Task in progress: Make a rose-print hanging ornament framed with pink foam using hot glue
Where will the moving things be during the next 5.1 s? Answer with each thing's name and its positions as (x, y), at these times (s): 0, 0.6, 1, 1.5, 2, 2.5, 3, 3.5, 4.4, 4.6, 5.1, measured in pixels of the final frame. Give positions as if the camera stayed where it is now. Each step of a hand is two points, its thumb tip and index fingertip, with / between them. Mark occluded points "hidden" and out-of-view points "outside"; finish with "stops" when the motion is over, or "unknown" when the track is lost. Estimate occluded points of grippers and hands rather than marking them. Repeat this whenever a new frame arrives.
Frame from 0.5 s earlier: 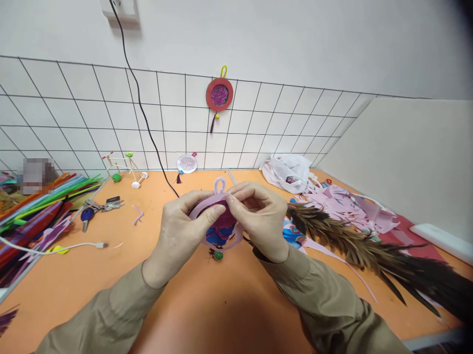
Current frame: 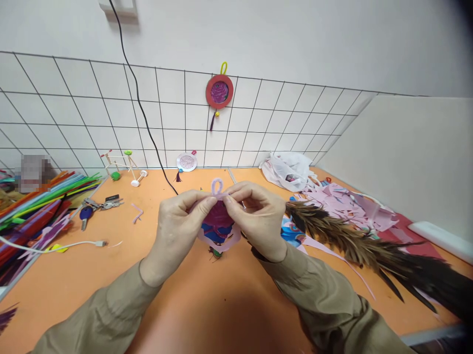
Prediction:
left hand: (217, 196)/(220, 205) (216, 192)/(215, 207) (213, 192)/(213, 206) (220, 193)/(215, 214) (207, 180)/(205, 215) (216, 191)/(208, 215) (218, 194)/(208, 219) (208, 187)/(200, 208) (216, 193)/(204, 217) (219, 197)/(208, 213) (218, 202)/(211, 217)
right hand: (225, 196)/(229, 209) (223, 196)/(227, 207) (221, 198)/(224, 190) (219, 196)/(226, 206) (219, 194)/(233, 205) (223, 188)/(229, 196) (219, 192)/(229, 202) unknown

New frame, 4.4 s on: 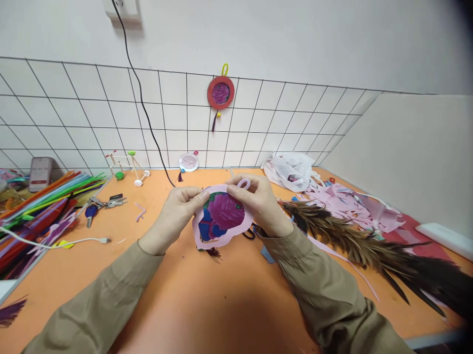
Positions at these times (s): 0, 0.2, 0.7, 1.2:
left hand: (216, 190)/(204, 214) (219, 194)/(209, 210) (218, 199)/(212, 214) (208, 202)/(202, 225)
right hand: (226, 186)/(229, 192) (227, 185)/(233, 192) (227, 186)/(232, 195) (218, 198)/(228, 207)

